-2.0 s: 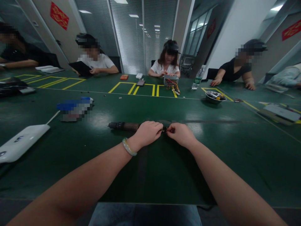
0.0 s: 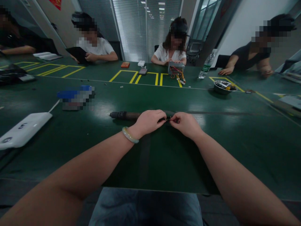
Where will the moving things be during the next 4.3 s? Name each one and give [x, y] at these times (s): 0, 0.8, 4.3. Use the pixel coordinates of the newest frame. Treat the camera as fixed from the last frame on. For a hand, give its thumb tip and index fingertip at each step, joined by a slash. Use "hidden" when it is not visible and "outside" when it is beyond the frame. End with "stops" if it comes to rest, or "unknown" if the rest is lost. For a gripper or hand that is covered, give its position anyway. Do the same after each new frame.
black corded electric screwdriver: [138, 117] [138, 117] [256, 111]
left hand: [165, 121]/[166, 119] [165, 121]/[166, 119] [159, 120]/[159, 112]
right hand: [172, 122]/[172, 122] [171, 123]/[171, 122] [137, 126]/[134, 123]

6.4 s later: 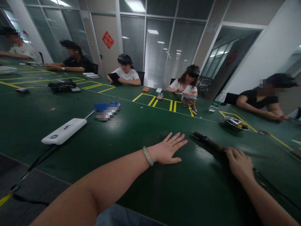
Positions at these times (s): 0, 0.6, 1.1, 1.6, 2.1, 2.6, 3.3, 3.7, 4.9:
black corded electric screwdriver: [218, 148] [233, 162] [171, 146] [164, 137] [160, 136] [161, 136] [160, 136] [159, 136] [156, 136]
left hand: [182, 161]/[188, 141] [178, 149]/[182, 135] [169, 146]/[174, 138] [175, 149]/[179, 145] [175, 148]/[177, 146] [177, 149]/[177, 145] [178, 149]/[177, 146] [178, 149]/[177, 146] [179, 150]/[179, 144]
right hand: [229, 150]/[225, 148] [185, 151]/[191, 140] [190, 152]/[194, 151] [194, 163]/[195, 163] [191, 145]/[191, 146] [186, 150]/[185, 150] [182, 150]/[182, 149] [182, 149]/[182, 149] [182, 148]/[178, 148]

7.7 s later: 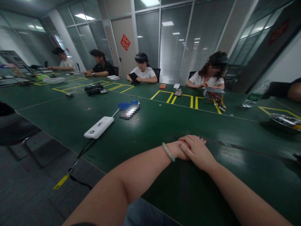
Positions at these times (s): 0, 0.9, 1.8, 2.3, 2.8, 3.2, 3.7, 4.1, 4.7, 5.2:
black corded electric screwdriver: [299, 158] [299, 158] [299, 158] [248, 147] [209, 138] [184, 132] [182, 133] [173, 130] [171, 131] [175, 134]
right hand: [180, 145]/[179, 143] [183, 143]/[178, 136] unknown

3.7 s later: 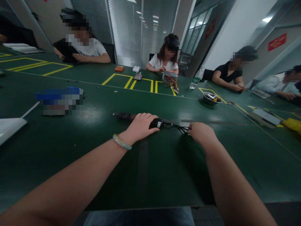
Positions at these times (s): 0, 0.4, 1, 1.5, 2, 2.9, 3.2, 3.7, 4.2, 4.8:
black corded electric screwdriver: [140, 120] [129, 119] [125, 121] [131, 122] stops
left hand: [159, 128]/[158, 118] [149, 125]/[148, 119] [150, 128]/[151, 122] [160, 130]/[158, 126] stops
right hand: [189, 132]/[189, 131] [177, 121]/[176, 121] [169, 123]/[166, 122] [174, 120]/[171, 116] [167, 127]/[166, 126] [164, 129]/[164, 128] [164, 129]/[164, 128] [165, 129]/[164, 128] [166, 128]/[168, 128] [169, 131]/[169, 132]

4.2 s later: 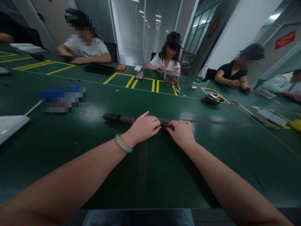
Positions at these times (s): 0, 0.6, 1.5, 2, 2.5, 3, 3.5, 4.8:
black corded electric screwdriver: [132, 121] [130, 120] [130, 121] [131, 121] [131, 121] [130, 121] [147, 121] [246, 134]
left hand: [160, 128]/[160, 127] [159, 130]/[159, 126] [159, 128]/[160, 126] [159, 128]/[160, 126] [159, 128]/[159, 126] [159, 128]/[160, 121] [158, 128]/[164, 125] [160, 135]/[165, 126]
right hand: [167, 128]/[168, 127] [169, 130]/[170, 131] [166, 129]/[166, 128] [164, 129]/[165, 128] [164, 127]/[165, 127] [163, 126]/[162, 126] [178, 123]/[178, 123] [154, 126]/[156, 114]

